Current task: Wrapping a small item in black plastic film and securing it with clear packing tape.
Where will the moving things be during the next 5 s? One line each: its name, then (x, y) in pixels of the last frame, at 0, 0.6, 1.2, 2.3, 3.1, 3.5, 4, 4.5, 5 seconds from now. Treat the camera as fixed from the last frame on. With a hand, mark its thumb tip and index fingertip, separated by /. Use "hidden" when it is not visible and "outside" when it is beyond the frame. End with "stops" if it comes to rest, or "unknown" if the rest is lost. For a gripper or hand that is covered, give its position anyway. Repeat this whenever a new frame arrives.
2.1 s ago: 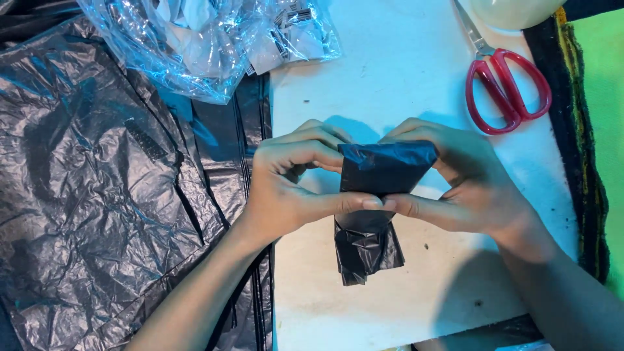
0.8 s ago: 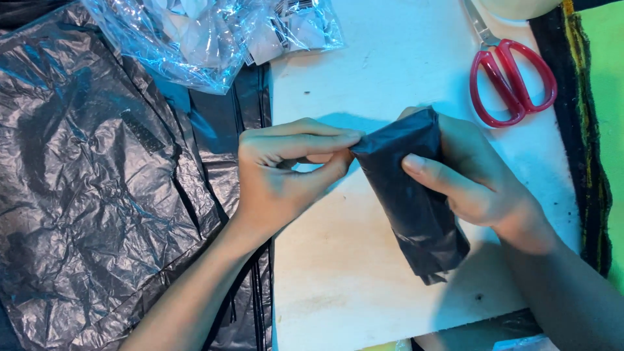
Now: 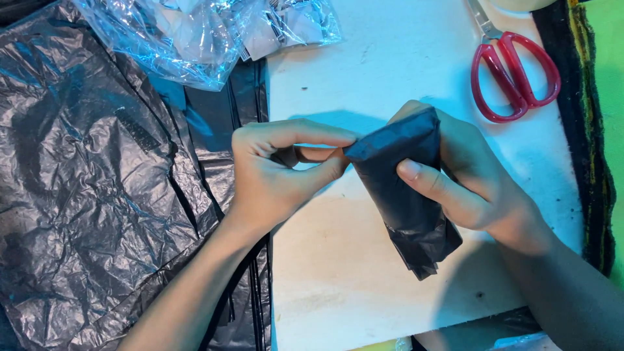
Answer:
black plastic-wrapped package: (408, 190) (410, 171) (416, 182) (389, 189) (374, 181) (367, 181) (379, 188) (376, 182) (340, 204)
left hand: (348, 152)/(349, 137) (370, 182)/(353, 142) (369, 168)/(371, 123) (366, 157)/(362, 107) (352, 155)/(319, 117) (346, 140)/(325, 114) (343, 168)/(316, 144) (341, 158)/(314, 134) (329, 151)/(347, 117)
right hand: (405, 163)/(380, 149) (407, 161)/(395, 108) (405, 159)/(382, 114) (384, 160)/(349, 119) (395, 151)/(421, 106) (386, 138)/(407, 99) (395, 183)/(456, 118) (400, 184)/(431, 129) (424, 199)/(418, 162)

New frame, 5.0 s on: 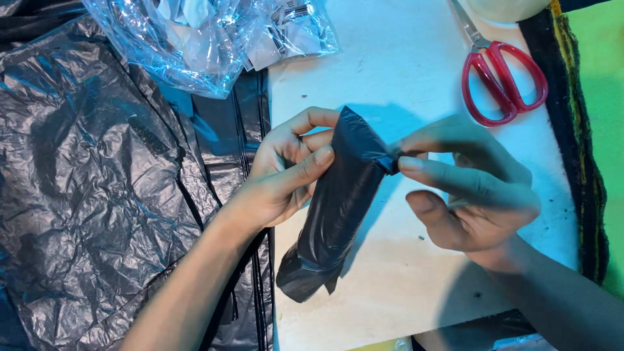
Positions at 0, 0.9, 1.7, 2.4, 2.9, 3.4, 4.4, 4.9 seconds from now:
black plastic-wrapped package: (336, 203) (357, 176) (374, 186) (373, 211) stops
roll of clear packing tape: (508, 6) (508, 6) (508, 6) (508, 6) (389, 111) (336, 138) (338, 142) (301, 167)
left hand: (327, 154)/(344, 123) (342, 141)/(333, 117) (365, 155)/(364, 121) (373, 169)/(368, 130) (360, 203)/(315, 90) (342, 181)/(312, 145) (337, 178)/(351, 139) (308, 163)/(312, 122)
right hand: (415, 198)/(409, 163) (386, 142)/(398, 112) (392, 128)/(398, 103) (485, 13)/outside (419, 92)/(417, 98) (401, 170)/(440, 125) (385, 190)/(397, 101) (357, 195)/(376, 168)

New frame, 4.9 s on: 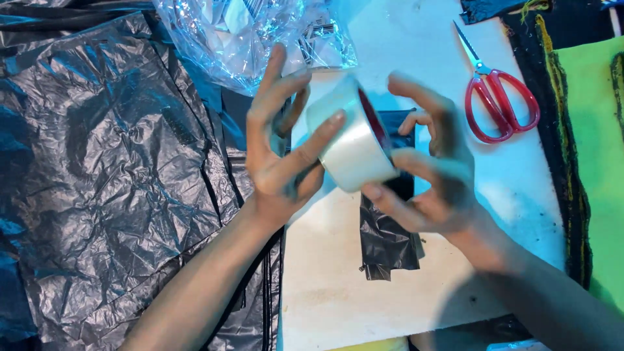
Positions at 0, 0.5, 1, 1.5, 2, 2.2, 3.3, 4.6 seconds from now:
roll of clear packing tape: (351, 135) (352, 137) (377, 123) (393, 117) (396, 116) (393, 116) (397, 116) (388, 133)
left hand: (334, 151)/(341, 115) (295, 147)/(312, 97) (368, 192)/(353, 141) (381, 167)/(384, 143) (376, 163)/(381, 153) (374, 169)/(376, 151) (377, 168)/(374, 149) (374, 192)/(381, 184)
right hand: (371, 186)/(391, 162) (347, 195)/(358, 174) (383, 175)/(385, 156) (413, 166)/(399, 157) (420, 174)/(404, 158) (414, 172)/(396, 148) (425, 168)/(404, 156) (393, 199)/(397, 178)

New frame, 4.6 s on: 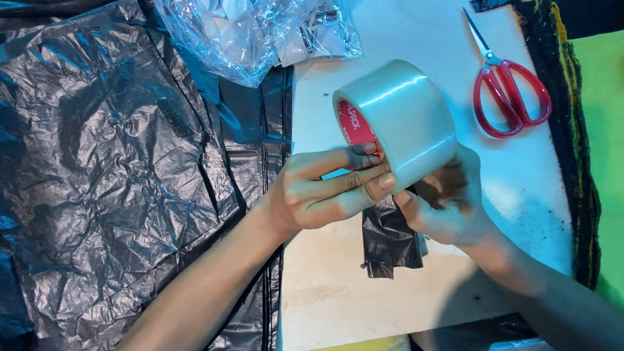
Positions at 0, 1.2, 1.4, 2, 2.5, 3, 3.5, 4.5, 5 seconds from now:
left hand: (378, 189)/(386, 180) (388, 180)/(403, 166) (382, 175)/(398, 166) (380, 178)/(397, 174) (379, 178)/(398, 174) (380, 180)/(395, 177) (384, 178)/(392, 153) (392, 173)/(404, 154) (386, 177)/(376, 137)
right hand: (398, 196)/(401, 174) (408, 180)/(398, 170) (405, 179)/(397, 169) (408, 191)/(400, 181) (405, 191)/(401, 181) (398, 191)/(395, 181) (418, 166)/(393, 159) (415, 174)/(399, 156) (412, 177)/(393, 137)

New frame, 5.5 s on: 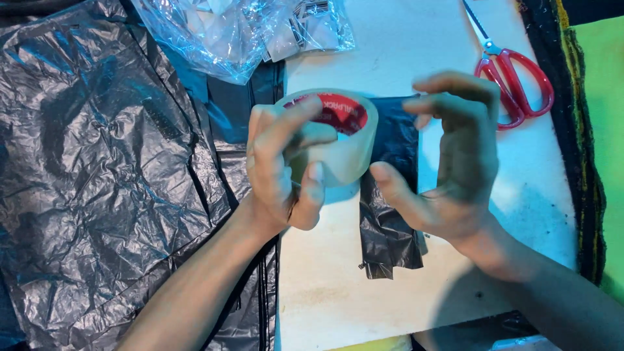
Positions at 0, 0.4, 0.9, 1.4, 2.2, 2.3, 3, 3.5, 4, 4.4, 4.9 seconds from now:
roll of clear packing tape: (327, 137) (341, 146) (337, 142) (310, 129) (310, 129) (310, 130) (313, 132) stops
left hand: (317, 166)/(305, 113) (341, 186)/(330, 156) (332, 163)/(340, 129) (274, 135)/(300, 145) (287, 142)/(298, 143) (286, 149)/(300, 147) (300, 159)/(307, 152) (305, 160)/(308, 153) (306, 160)/(309, 152) (308, 160)/(308, 155) (310, 166)/(310, 156)
right hand: (380, 166)/(415, 107) (358, 193)/(357, 174) (352, 179)/(355, 172) (343, 156)/(337, 153) (344, 159)/(359, 148) (333, 157)/(357, 151) (342, 163)/(356, 158) (344, 159)/(356, 159) (338, 169)/(349, 160) (348, 173)/(355, 163) (344, 173)/(356, 163)

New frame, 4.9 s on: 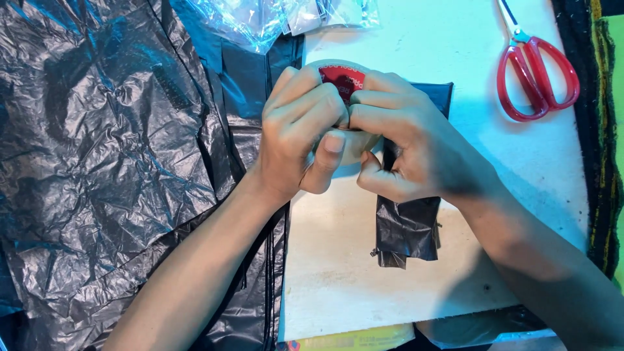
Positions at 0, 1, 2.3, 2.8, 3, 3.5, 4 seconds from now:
right hand: (362, 156)/(377, 146) (356, 161)/(368, 149) (352, 156)/(357, 144) (346, 163)/(358, 145) (350, 160)/(363, 145) (338, 147)/(357, 144) (352, 159)/(363, 146)

